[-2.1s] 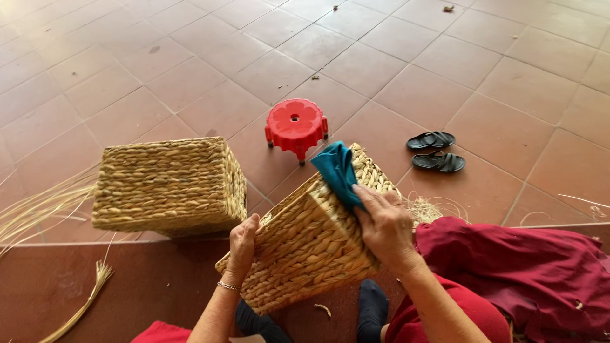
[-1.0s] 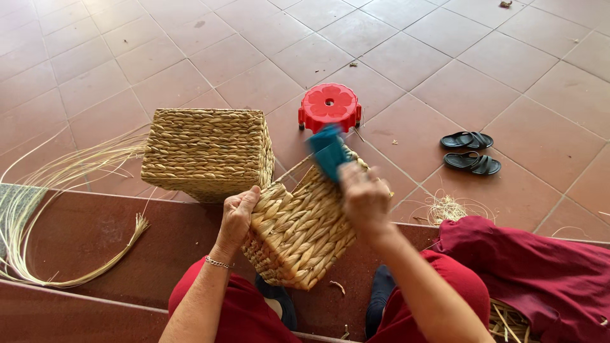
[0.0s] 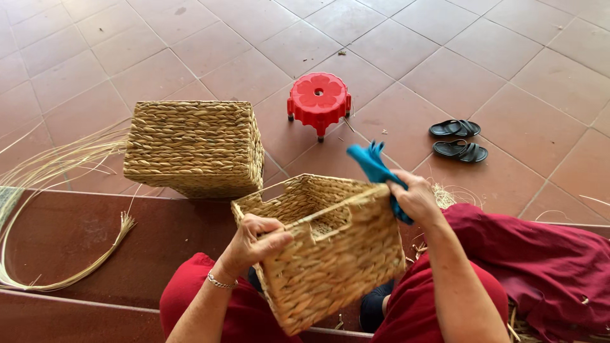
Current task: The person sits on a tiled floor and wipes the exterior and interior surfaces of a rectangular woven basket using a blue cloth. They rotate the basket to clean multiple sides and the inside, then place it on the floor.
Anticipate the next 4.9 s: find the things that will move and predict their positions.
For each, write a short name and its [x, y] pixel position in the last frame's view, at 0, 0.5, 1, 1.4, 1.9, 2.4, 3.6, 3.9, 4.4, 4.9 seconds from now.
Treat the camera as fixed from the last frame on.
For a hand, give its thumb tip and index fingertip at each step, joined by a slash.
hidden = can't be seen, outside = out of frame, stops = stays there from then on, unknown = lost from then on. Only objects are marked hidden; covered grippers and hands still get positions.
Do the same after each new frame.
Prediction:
rectangular woven basket: [319, 246] [315, 310] [312, 230] [319, 147] [341, 118] [332, 140] [333, 161] [330, 173] [328, 187] [296, 195]
blue cloth: [378, 171] [400, 283] [387, 272] [360, 218] [377, 137] [328, 183] [363, 180] [308, 229] [295, 239] [339, 158]
left hand: [285, 236]/[277, 244] outside [336, 261]/[312, 248] [293, 162]/[290, 138] [290, 142]/[300, 124] [288, 172]/[297, 157] [302, 187]/[302, 176] [294, 197]/[298, 191] [284, 210]/[294, 205] [261, 212]/[269, 205]
right hand: [389, 182]/[387, 172] [411, 302]/[404, 290] [388, 279]/[391, 276] [362, 226]/[358, 221] [380, 156]/[381, 143] [337, 200]/[337, 195] [363, 191]/[367, 187] [313, 240]/[316, 232] [304, 256]/[302, 248] [331, 174]/[340, 159]

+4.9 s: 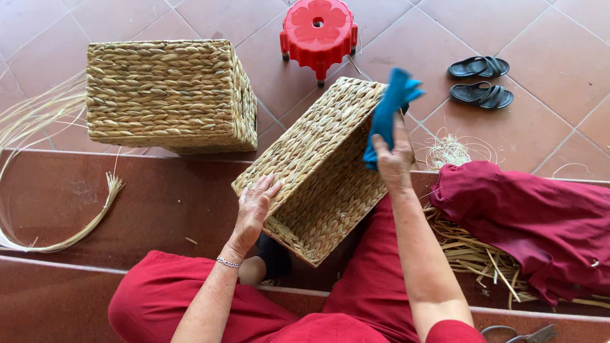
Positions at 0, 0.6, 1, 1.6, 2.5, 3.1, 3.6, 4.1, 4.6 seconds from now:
rectangular woven basket: [319, 170] [333, 179] [337, 170] [333, 166] [343, 170] [340, 184] [340, 187] [331, 189] [328, 186]
blue cloth: [389, 112] [364, 105] [285, 192] [420, 126] [286, 222] [348, 210] [307, 243] [356, 164] [351, 168]
left hand: [268, 200]/[279, 183] [292, 217]/[290, 194] [293, 222]/[290, 199] [292, 212]/[288, 183] [252, 201]/[282, 191] [295, 230]/[290, 202] [296, 231]/[292, 201] [289, 239]/[287, 208] [288, 237]/[287, 206]
right hand: [375, 138]/[389, 113] [380, 127]/[382, 101] [316, 205]/[296, 192] [418, 146]/[430, 127] [300, 263]/[293, 235] [370, 228]/[365, 217] [333, 263]/[314, 248] [345, 169]/[358, 148] [350, 161]/[352, 146]

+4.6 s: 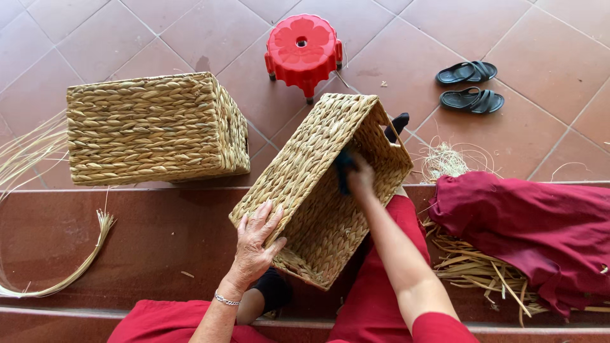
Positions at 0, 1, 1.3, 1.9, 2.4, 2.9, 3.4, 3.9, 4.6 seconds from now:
rectangular woven basket: [322, 188] [318, 185] [318, 183] [314, 196] [316, 205] [314, 202] [306, 224] stops
blue cloth: [344, 169] [332, 166] [292, 256] [374, 75] [287, 199] [271, 197] [327, 124] [290, 164] [309, 155]
left hand: [285, 242]/[282, 211] [288, 235]/[281, 205] [288, 236]/[282, 207] [286, 243]/[292, 220] [307, 289]/[294, 257] [280, 276]/[284, 246] [289, 306]/[282, 280] [296, 316]/[290, 291] [294, 316]/[283, 295]
right hand: [342, 161]/[343, 147] [336, 150]/[338, 133] [276, 234]/[273, 223] [375, 126]/[373, 106] [324, 197]/[319, 198] [306, 212]/[297, 209] [347, 146]/[341, 142] [328, 169]/[327, 170] [345, 170]/[337, 172]

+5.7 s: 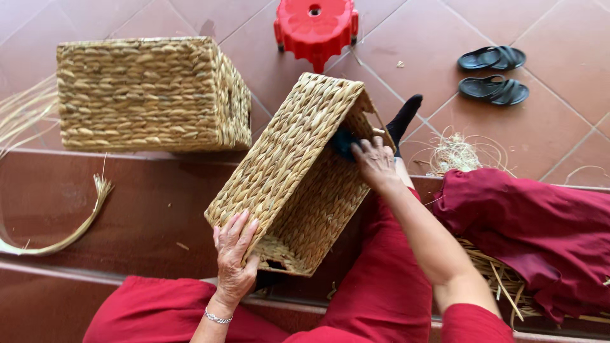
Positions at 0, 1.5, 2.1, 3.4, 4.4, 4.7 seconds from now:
rectangular woven basket: [300, 176] [303, 167] [309, 203] [311, 203] [308, 208] [303, 211]
blue cloth: [343, 143] [313, 215] [339, 230] [217, 228] [222, 208] [272, 127]
left hand: [251, 252]/[257, 222] [230, 208]/[231, 176] [237, 244]/[237, 214] [238, 249]/[241, 226] [247, 263]/[241, 228] [244, 270]/[234, 230]
right hand: [360, 158]/[348, 141] [336, 232]/[325, 219] [365, 244]/[347, 233] [252, 232]/[233, 226] [246, 224]/[235, 215] [298, 143]/[278, 131]

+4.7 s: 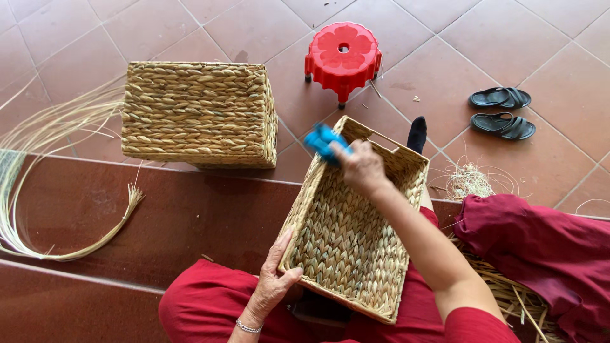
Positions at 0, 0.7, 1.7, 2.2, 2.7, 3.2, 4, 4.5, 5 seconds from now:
rectangular woven basket: [355, 219] [370, 204] [353, 196] [352, 208] [347, 207] [351, 204] [345, 208] stops
blue cloth: [326, 143] [435, 155] [430, 183] [354, 188] [401, 117] [323, 172] [360, 139] [304, 265] [371, 185]
left hand: [298, 272]/[290, 234] [329, 255]/[346, 222] [329, 294]/[347, 271] [312, 278]/[277, 241] [305, 272]/[265, 232] [305, 273]/[265, 232] [301, 274]/[261, 233] [300, 279]/[260, 237] [296, 277]/[262, 237]
right hand: [348, 159]/[330, 147] [439, 168]/[445, 145] [426, 207]/[435, 171] [374, 222]/[361, 209] [409, 141]/[404, 120] [359, 187]/[347, 179] [378, 164]/[371, 153] [332, 292]/[321, 279] [380, 221]/[377, 205]

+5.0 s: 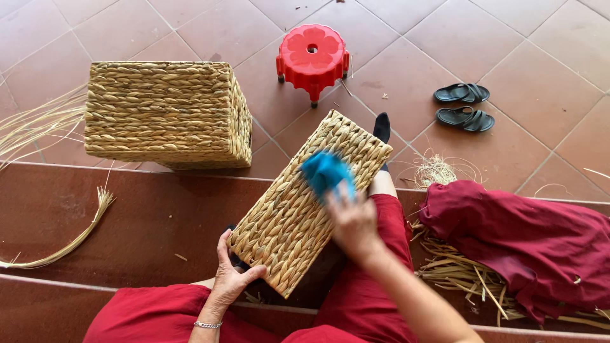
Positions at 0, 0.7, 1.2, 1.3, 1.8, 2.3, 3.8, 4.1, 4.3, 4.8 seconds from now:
rectangular woven basket: [310, 202] [305, 199] [315, 189] [316, 192] [323, 202] [322, 196] [305, 196] [276, 217] [277, 218] [292, 219]
blue cloth: [327, 175] [387, 133] [416, 157] [417, 173] [371, 144] [341, 141] [363, 121] [359, 162] [360, 163] [326, 168]
left hand: [262, 268]/[229, 231] [256, 246]/[239, 228] [267, 253]/[240, 219] [271, 251]/[248, 219] [294, 271]/[265, 242] [307, 267]/[263, 234] [261, 238]/[236, 225] [252, 257]/[199, 238] [234, 261]/[194, 242] [188, 206]/[194, 198]
right hand: [337, 209]/[333, 194] [381, 143]/[398, 122] [413, 171]/[420, 155] [414, 178]/[419, 164] [376, 167]/[371, 151] [362, 152]/[360, 150] [370, 138]/[372, 117] [357, 170]/[365, 154] [358, 172]/[366, 157] [325, 201]/[329, 182]

